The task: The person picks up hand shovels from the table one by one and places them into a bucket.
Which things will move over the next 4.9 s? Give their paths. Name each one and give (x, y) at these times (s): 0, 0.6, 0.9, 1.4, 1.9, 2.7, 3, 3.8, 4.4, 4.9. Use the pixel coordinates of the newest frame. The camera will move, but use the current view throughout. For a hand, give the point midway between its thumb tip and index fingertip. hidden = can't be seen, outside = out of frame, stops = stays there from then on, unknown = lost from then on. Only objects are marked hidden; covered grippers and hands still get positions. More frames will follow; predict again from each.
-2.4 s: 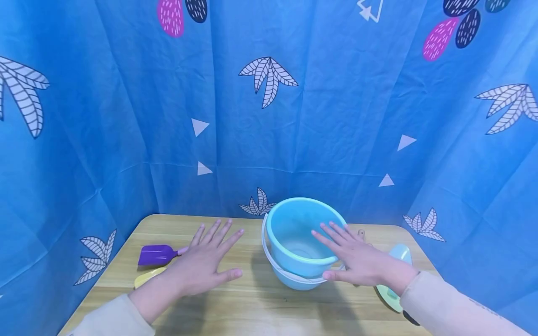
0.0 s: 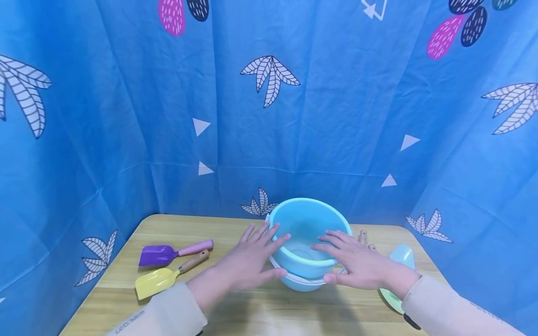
light blue plastic bucket: (307, 243) (307, 243) (307, 243) (307, 242) (305, 242) (299, 245) (295, 245) (289, 248) stops
left hand: (285, 253) (290, 259) (290, 259) (289, 259) (286, 259) (279, 261) (275, 262) (268, 267) (266, 271) (266, 272)
right hand: (315, 262) (315, 262) (316, 265) (321, 265) (321, 267) (315, 270) (310, 271) (303, 274) (303, 279) (304, 280)

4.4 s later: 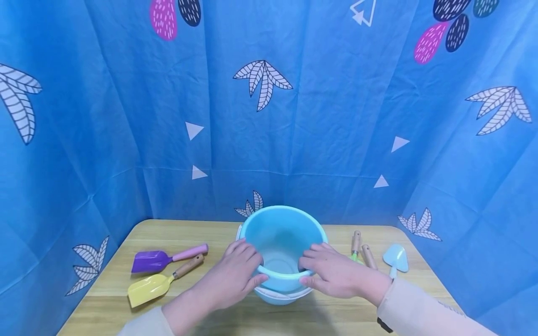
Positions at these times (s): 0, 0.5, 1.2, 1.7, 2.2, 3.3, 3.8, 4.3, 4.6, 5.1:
left hand: (262, 274) (262, 275) (261, 278) (262, 283) (261, 285) (263, 283) (246, 257) (210, 245) (198, 248) (195, 257)
right hand: (299, 280) (299, 281) (299, 284) (300, 288) stops

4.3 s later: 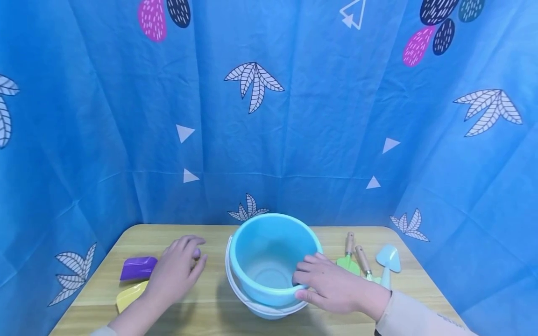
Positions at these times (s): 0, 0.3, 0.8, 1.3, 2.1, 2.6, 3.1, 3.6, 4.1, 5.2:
yellow shovel with wooden handle: (134, 294) (134, 294) (134, 294) (134, 294) (135, 294) (135, 295) (155, 291) (180, 276) hidden hidden
left hand: (201, 250) (189, 253) (186, 262) (186, 264) (188, 266) (190, 268) (186, 268) (186, 264) (189, 253) (190, 241)

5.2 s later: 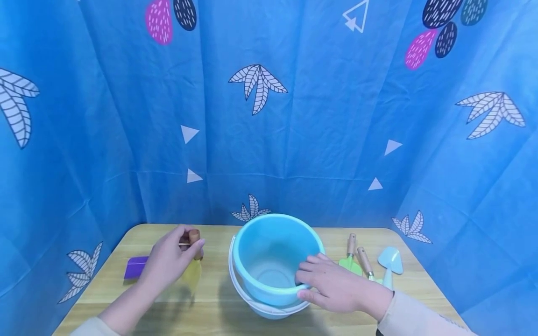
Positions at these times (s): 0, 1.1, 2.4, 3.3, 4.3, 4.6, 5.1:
yellow shovel with wooden handle: (192, 268) (205, 232) (245, 204) (261, 237) (262, 264) stops
left hand: (195, 240) (206, 208) (247, 175) (266, 213) (270, 248) (269, 253) (275, 250)

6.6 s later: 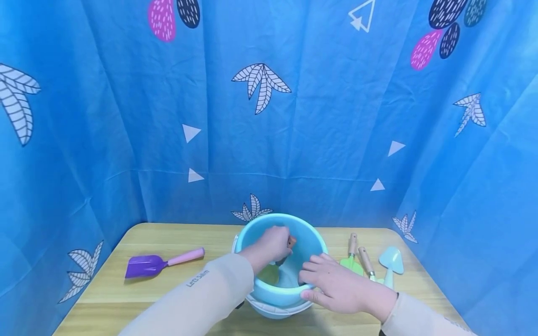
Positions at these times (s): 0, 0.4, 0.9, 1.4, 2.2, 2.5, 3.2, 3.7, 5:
left hand: (286, 251) (287, 248) (289, 246) (288, 251) (288, 244) (282, 235) (234, 220) (205, 231) (193, 257)

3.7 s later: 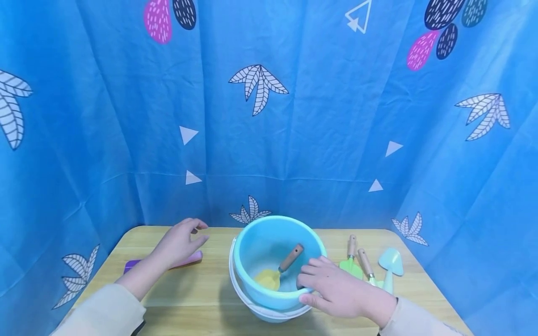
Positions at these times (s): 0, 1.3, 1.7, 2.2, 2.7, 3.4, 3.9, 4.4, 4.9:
purple shovel with pink handle: (169, 268) (153, 269) (152, 269) (155, 268) (158, 270) (161, 267) (167, 266) (174, 269) (177, 269)
left hand: (203, 233) (191, 259) (191, 259) (188, 260) (189, 254) (192, 251) (194, 247) (196, 244) (198, 242)

